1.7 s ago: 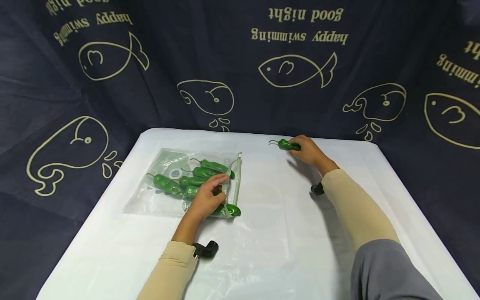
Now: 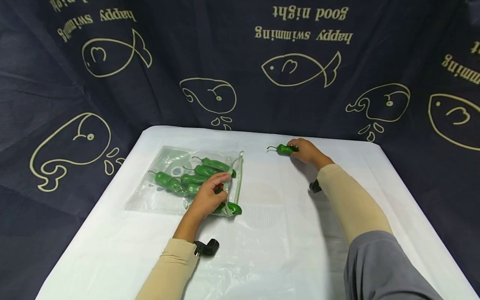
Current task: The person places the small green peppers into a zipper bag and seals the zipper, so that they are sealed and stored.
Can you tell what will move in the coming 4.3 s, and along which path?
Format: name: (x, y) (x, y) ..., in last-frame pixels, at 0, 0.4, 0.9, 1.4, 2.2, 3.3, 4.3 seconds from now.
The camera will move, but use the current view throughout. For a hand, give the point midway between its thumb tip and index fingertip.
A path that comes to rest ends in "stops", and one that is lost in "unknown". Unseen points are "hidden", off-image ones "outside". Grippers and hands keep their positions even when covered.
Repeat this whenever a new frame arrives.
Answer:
small green pepper: (287, 150) (286, 150) (283, 151) (277, 157) (267, 167) (253, 192) (242, 197)
right hand: (291, 150) (290, 151) (286, 151) (280, 156) (270, 168) (255, 192) (243, 197)

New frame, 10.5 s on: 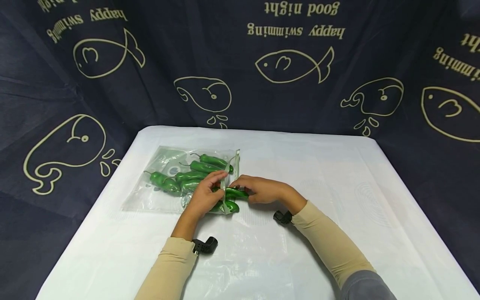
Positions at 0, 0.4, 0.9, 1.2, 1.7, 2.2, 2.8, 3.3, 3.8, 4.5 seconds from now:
small green pepper: (234, 194) (232, 193) (231, 194) (230, 194) (229, 193) (229, 193) (227, 193) (221, 192) (215, 190) hidden

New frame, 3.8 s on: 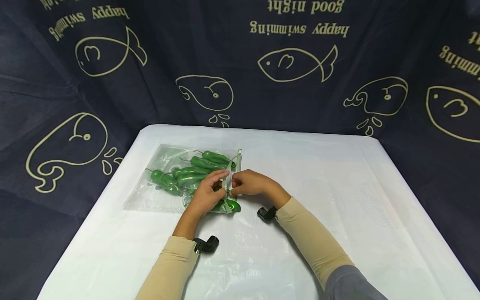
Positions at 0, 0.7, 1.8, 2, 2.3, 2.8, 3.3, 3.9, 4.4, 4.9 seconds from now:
small green pepper: (226, 206) (226, 206) (223, 206) (221, 206) (219, 207) (216, 206) (214, 206) (203, 206) stops
left hand: (227, 182) (227, 182) (228, 182) (228, 182) (228, 183) (228, 183) (228, 183) (230, 184) (234, 187) (242, 199)
right hand: (233, 192) (235, 192) (240, 203) (239, 203) (237, 203) (235, 203) (234, 203) (238, 176) (243, 158) (246, 159)

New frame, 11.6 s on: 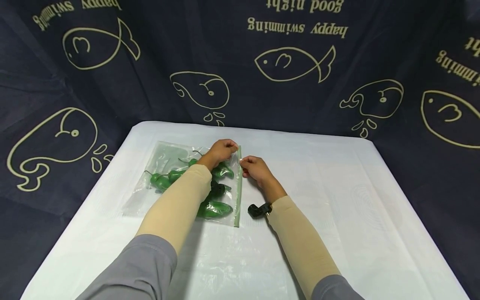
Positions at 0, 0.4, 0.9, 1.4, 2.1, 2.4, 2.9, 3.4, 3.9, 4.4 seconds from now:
right hand: (240, 164) (240, 165) (240, 166) (240, 168) (239, 171) (239, 172) (239, 173) (239, 176) (239, 178) (240, 181)

